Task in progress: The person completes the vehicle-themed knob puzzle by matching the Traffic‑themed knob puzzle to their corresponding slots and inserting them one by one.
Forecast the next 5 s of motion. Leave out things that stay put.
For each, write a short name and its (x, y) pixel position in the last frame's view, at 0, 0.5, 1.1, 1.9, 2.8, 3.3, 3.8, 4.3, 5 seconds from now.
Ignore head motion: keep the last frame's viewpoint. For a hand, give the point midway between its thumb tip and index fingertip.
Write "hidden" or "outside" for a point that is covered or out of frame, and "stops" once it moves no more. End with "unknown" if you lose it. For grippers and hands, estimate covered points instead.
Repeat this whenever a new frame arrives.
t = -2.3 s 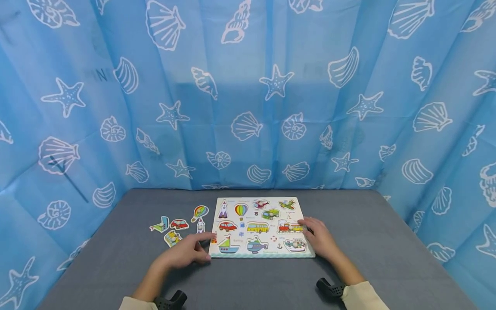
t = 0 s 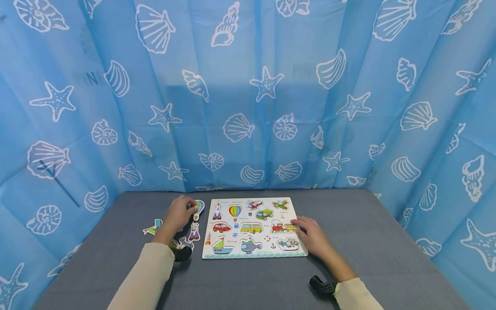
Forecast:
rainbow hot-air balloon puzzle piece: (198, 207) (211, 204) (223, 205) (233, 208) stops
left hand: (201, 208) (214, 206) (227, 207) (237, 211) (239, 213) (230, 215) (217, 215) (207, 217) (200, 229)

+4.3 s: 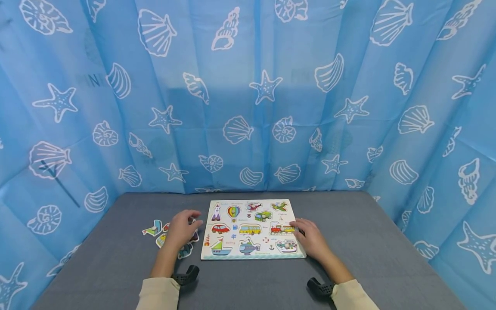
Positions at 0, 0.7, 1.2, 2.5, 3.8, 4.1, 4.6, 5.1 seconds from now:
white and purple rocket puzzle piece: (195, 234) (195, 230) (194, 227) (214, 207) (215, 210) stops
left hand: (206, 218) (199, 230) (199, 228) (220, 209) (223, 212) (221, 214) (210, 220) (197, 224)

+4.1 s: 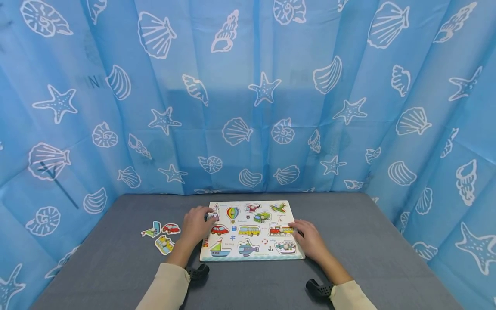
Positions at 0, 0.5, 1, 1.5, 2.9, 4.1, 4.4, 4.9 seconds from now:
red car puzzle piece: (171, 229) (171, 229) hidden hidden (173, 229) (195, 225) (200, 226) (212, 228)
left hand: (220, 215) (209, 222) (196, 225) (187, 227) (177, 228) (199, 225) (205, 228) (215, 228)

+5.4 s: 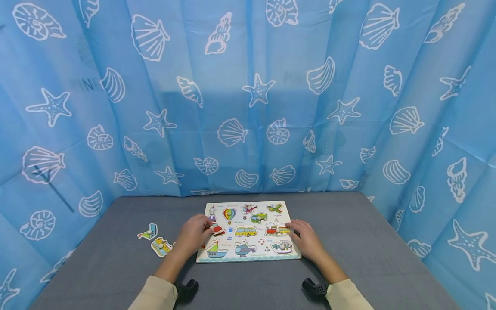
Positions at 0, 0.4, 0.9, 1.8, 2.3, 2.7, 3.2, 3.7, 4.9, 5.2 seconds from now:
blue-grey submarine puzzle piece: (178, 251) (178, 251) (178, 251) (178, 251) (178, 251) (178, 251) (178, 251) (181, 252) (189, 243) (199, 241)
left hand: (218, 229) (221, 230) (221, 231) (224, 235) (218, 235) (206, 239) (190, 244) (185, 251) (192, 244) (202, 240)

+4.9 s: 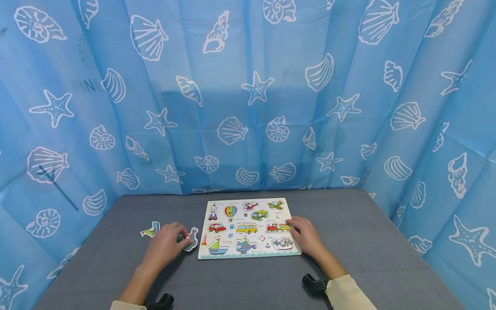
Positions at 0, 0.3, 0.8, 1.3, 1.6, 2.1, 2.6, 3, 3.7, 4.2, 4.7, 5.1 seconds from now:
blue-grey submarine puzzle piece: (190, 240) (200, 238) (214, 238) (227, 243) (235, 244) (244, 245) stops
left hand: (194, 241) (203, 237) (219, 236) (232, 239) (238, 241) (247, 241) (251, 241) (253, 245) (249, 246) (229, 240) (208, 240) (194, 240)

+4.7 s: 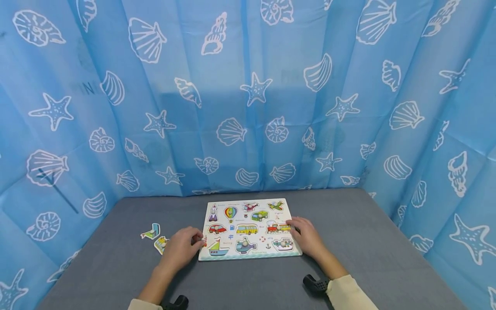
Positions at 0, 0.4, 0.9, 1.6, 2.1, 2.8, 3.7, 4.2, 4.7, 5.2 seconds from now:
yellow bus puzzle piece: (161, 244) (161, 244) (161, 244) (168, 246) (168, 239) (185, 230) (210, 222) (224, 222) (237, 221) (248, 226)
left hand: (208, 241) (195, 241) (177, 243) (169, 247) (174, 242) (190, 232) (217, 220) (229, 224) (243, 222) (251, 226)

